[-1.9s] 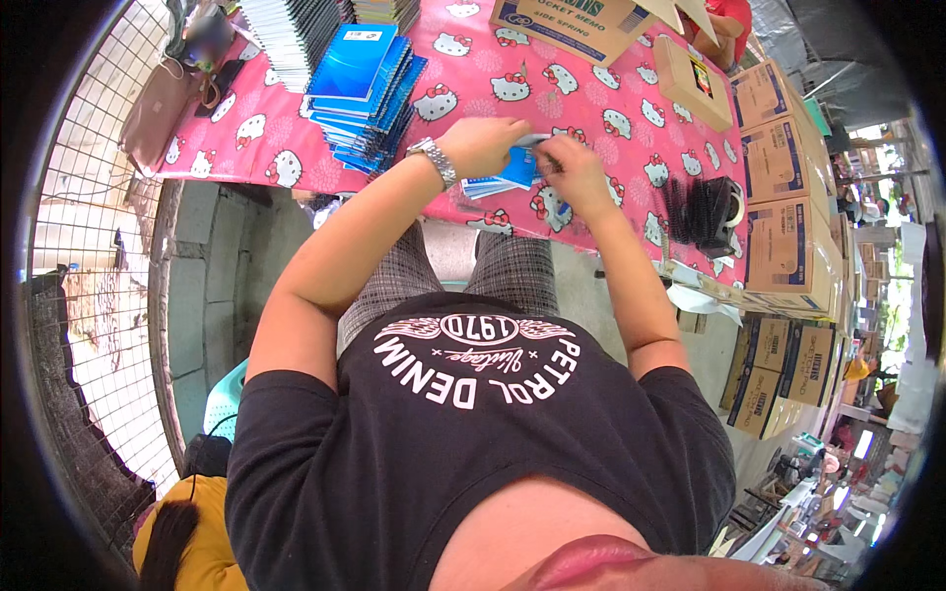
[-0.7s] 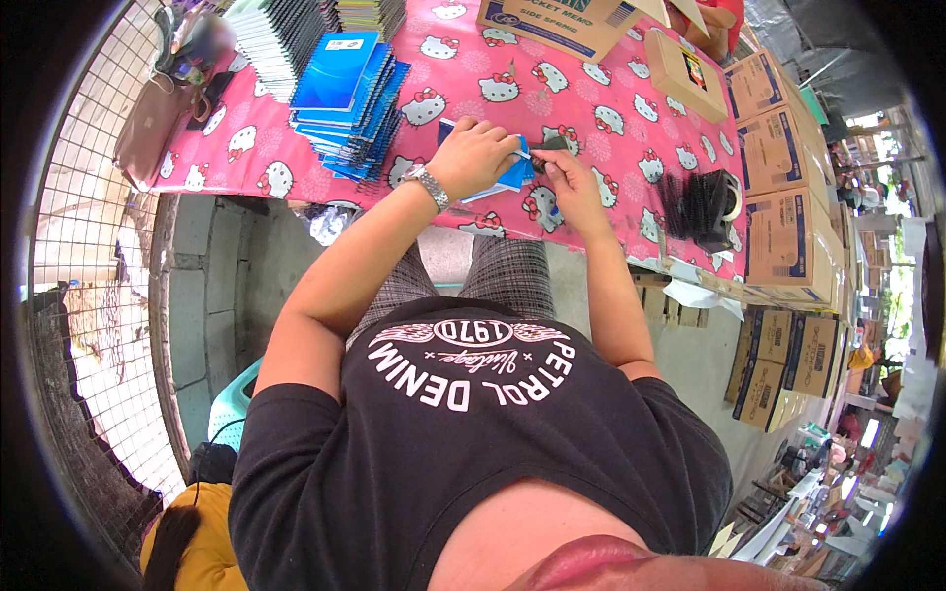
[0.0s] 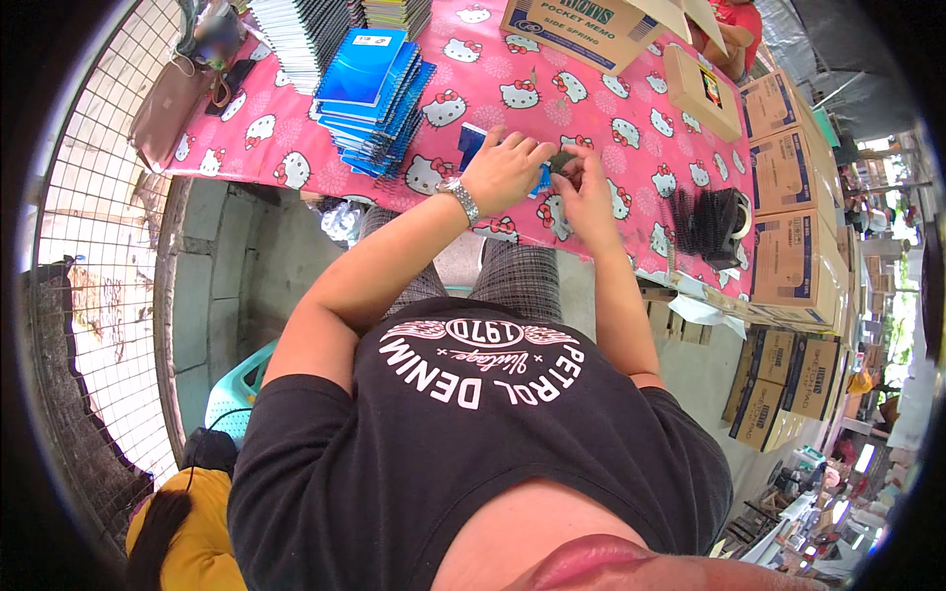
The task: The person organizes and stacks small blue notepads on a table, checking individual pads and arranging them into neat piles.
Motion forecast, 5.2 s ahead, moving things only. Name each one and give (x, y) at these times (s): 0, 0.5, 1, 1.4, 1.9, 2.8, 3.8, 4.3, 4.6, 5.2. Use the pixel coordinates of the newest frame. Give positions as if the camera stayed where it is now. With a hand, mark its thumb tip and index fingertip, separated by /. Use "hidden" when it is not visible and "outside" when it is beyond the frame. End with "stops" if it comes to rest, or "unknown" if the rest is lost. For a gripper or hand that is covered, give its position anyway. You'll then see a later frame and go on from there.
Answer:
dark green rubber pad: (563, 161) (557, 163) (553, 159) (555, 161) (560, 165) (571, 152) (538, 148) (542, 137) (583, 151) (606, 191)
left hand: (538, 171)/(546, 152) (536, 171)/(543, 153) (534, 168)/(537, 154) (543, 171)/(541, 153) (548, 174)/(549, 155) (522, 164)/(522, 144) (505, 165)/(508, 145) (495, 155)/(495, 139) (499, 141)/(496, 132) (497, 154)/(495, 148)
right hand: (555, 177)/(564, 153) (556, 172)/(556, 154) (553, 173)/(552, 152) (561, 167)/(556, 149) (567, 162)/(563, 145) (584, 156)/(562, 138) (551, 160)/(525, 144) (553, 148)/(526, 132) (577, 135)/(586, 122) (510, 145)/(517, 138)

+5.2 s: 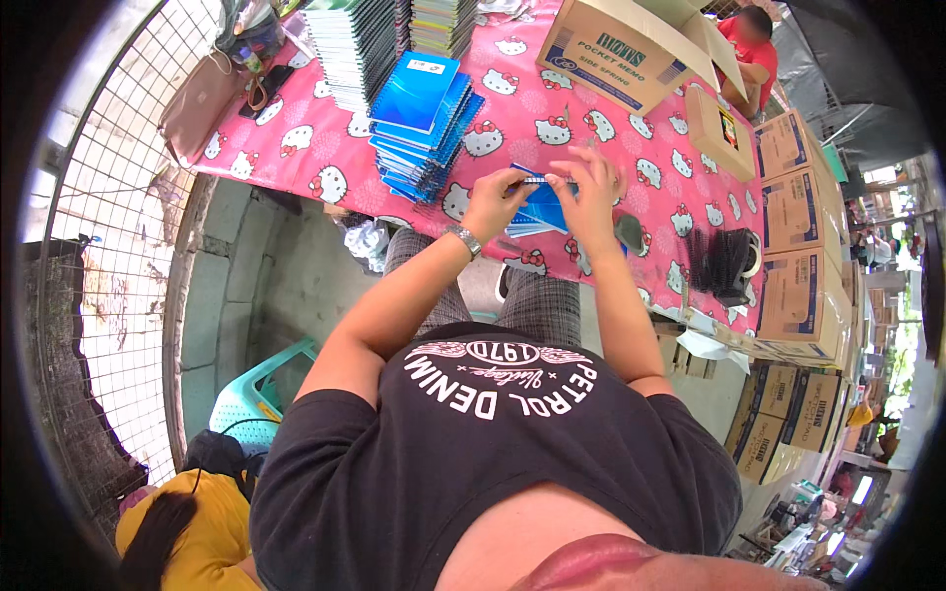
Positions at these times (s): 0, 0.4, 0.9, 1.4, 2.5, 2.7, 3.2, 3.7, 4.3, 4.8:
small blue spiral notepad: (544, 199) (580, 115) (546, 79) (423, 108) hidden hidden hidden hidden hidden hidden
stack of blue spiral notepads: (418, 103) (418, 103) (418, 103) (418, 103) (448, 89) (475, 65) (599, 173) (591, 190) (338, 94) (330, 155)
left hand: (535, 188)/(533, 182) (557, 148)/(567, 134) (525, 115)/(530, 96) (444, 63)/(446, 26) (461, 58)/(450, 70) (489, 34)/(471, 23) (595, 196)/(574, 137) (580, 229)/(561, 152) (337, 93)/(350, 77) (329, 145)/(310, 146)
right hand: (550, 181)/(556, 175) (566, 154)/(564, 156) (535, 112)/(526, 106) (632, 170)/(625, 165) (453, 64)/(438, 76) (496, 46)/(503, 44) (581, 216)/(625, 155) (567, 230)/(608, 173) (529, 109)/(577, 35) (475, 142)/(496, 123)

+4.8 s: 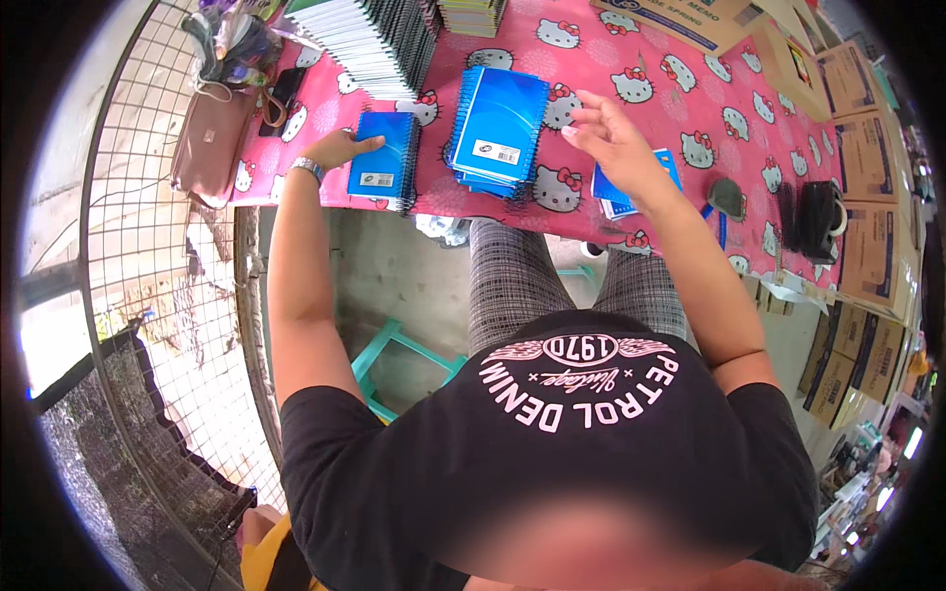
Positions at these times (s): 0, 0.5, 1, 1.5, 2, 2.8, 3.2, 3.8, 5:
stack of blue spiral notepads: (383, 155) (416, 157) stops
stack of blue spiral notepads: (498, 124) (506, 124) (560, 101) (711, 162) (691, 153) (364, 142) (361, 134) (389, 139) (389, 139)
left hand: (378, 144)/(354, 145) (490, 80)/(493, 105) (557, 79)/(526, 69) (697, 190)/(665, 98) (684, 198)/(643, 112) (360, 99)/(346, 129) (366, 88)/(359, 119) (378, 181)/(355, 192) (420, 185)/(421, 209)
right hand: (565, 128)/(578, 95) (514, 107)/(514, 106) (559, 94)/(565, 72) (679, 200)/(726, 124) (676, 192)/(705, 125) (355, 132)/(412, 118) (367, 115)/(408, 130) (511, 122)/(515, 108) (521, 132)/(521, 128)

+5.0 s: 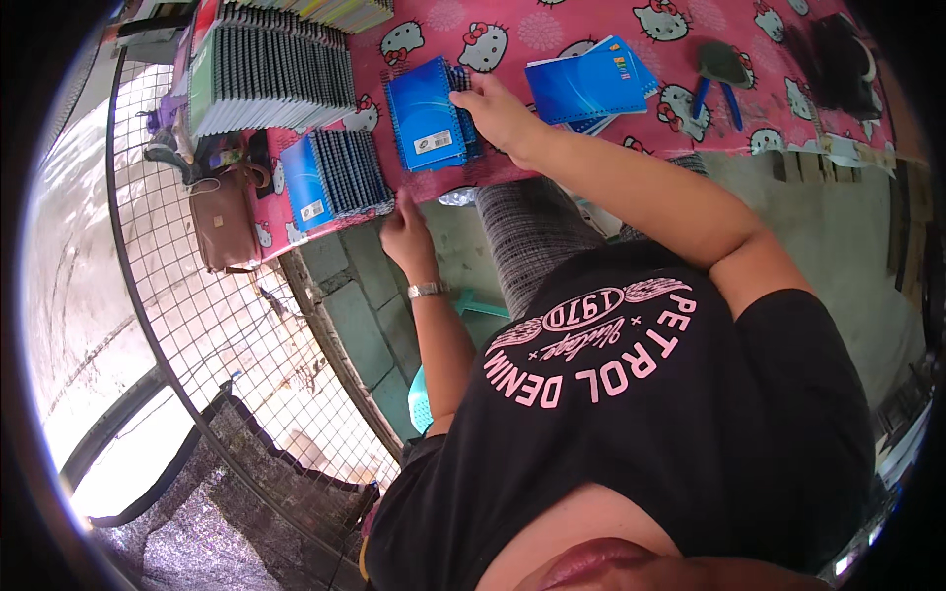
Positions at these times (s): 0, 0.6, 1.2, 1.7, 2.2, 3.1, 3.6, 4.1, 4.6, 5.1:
stack of blue spiral notepads: (429, 115) (427, 105) (593, 48) (602, 74) (330, 114) (279, 174) (283, 182) (275, 185) stops
left hand: (392, 184)/(410, 201) (409, 120)/(406, 92) (624, 110)/(570, 49) (626, 132)/(602, 80) (271, 139)/(307, 99) (248, 155)/(281, 161) (242, 160)/(269, 162) (303, 217)/(233, 268) (608, 121)/(607, 96) (602, 120)/(602, 96)
right hand: (449, 94)/(460, 85) (434, 123)/(464, 54) (616, 111)/outside (627, 121)/(631, 10) (350, 133)/(348, 21) (253, 177)/(326, 145) (407, 49)/(410, 26) (778, 57)/(791, 49) (789, 59)/(791, 52) (790, 37)/(786, 32)

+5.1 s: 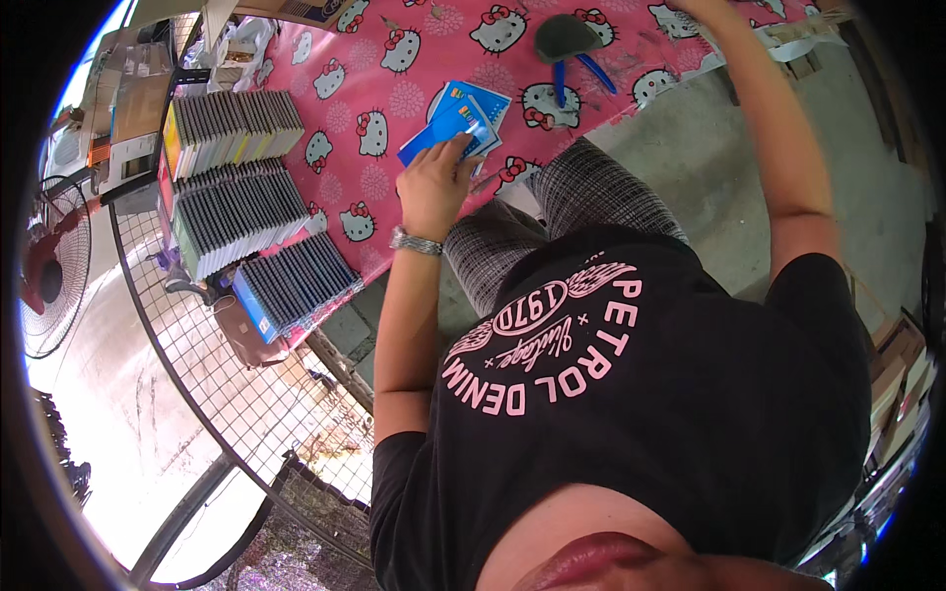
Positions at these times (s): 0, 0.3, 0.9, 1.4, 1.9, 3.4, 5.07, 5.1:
small blue spiral notepad: (446, 133) (453, 144) (445, 147) (443, 141) (443, 144) (447, 138) (424, 113) (425, 112)
dark green rubber pad: (566, 37) (566, 37) (566, 37) (566, 37) (564, 31) (455, 106) (461, 25) (461, 25)
blue-handled pliers: (578, 72) (578, 72) (578, 72) (578, 72) (578, 72) (578, 72) (572, 101) (577, 100)
left hand: (475, 158)/(466, 138) (437, 144)/(443, 122) (460, 140)/(453, 125) (466, 144)/(457, 127) (471, 146)/(464, 133) (433, 145)/(408, 136) (402, 140)/(397, 138) (402, 141)/(396, 138)
right hand: outside (504, 89)/(485, 76) (488, 127)/(465, 118) (490, 130)/(460, 113) (605, 66)/(589, 39) (491, 96)/(454, 91) (572, 86)/(571, 52) (573, 86)/(574, 52)

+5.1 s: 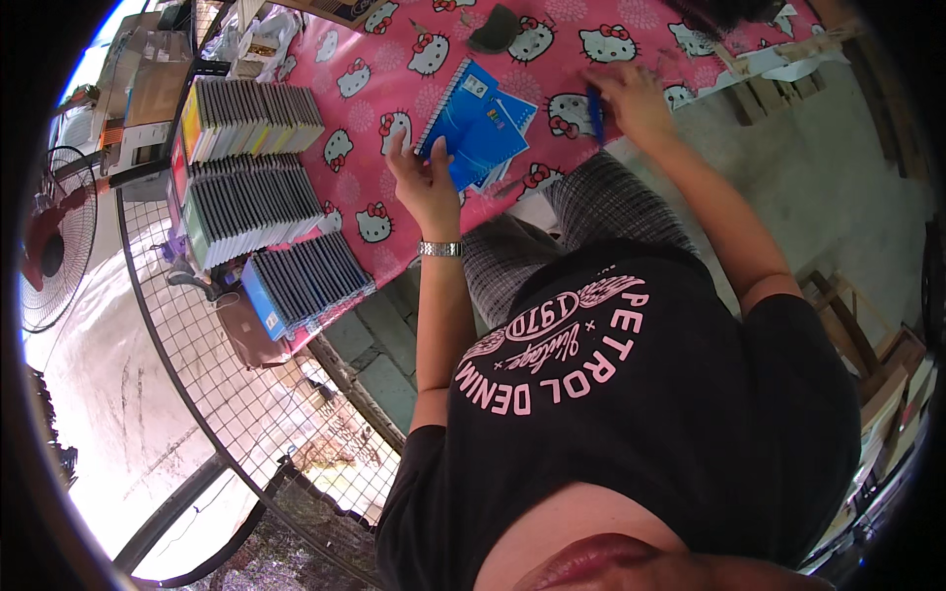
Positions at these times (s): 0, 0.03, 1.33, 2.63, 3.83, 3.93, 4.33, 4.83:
small blue spiral notepad: (455, 112) (456, 111) (384, 207) (388, 197) stops
small blue spiral notepad: (492, 148) (492, 148) (492, 148) (464, 117) (509, 104) (507, 108) (499, 109) (490, 114)
dark green rubber pad: (495, 30) (495, 30) (495, 30) (495, 30) (541, 70) (521, 83) (511, 86) (481, 90)
blue-handled pliers: (596, 111) (601, 110) (624, 84) stops
left hand: (429, 140)/(423, 138) (429, 140)/(422, 138) (398, 217)/(382, 213) (483, 107)/(466, 98) (506, 126)/(482, 110) (506, 125)/(480, 108) (498, 124)/(470, 106) (462, 122)/(448, 114)
right hand: (594, 99)/(593, 66) (594, 99)/(596, 65) (621, 50)/(627, 33) (508, 100)/(492, 91) (536, 91)/(510, 91) (530, 95)/(508, 91) (518, 92)/(492, 93) (500, 90)/(483, 77)

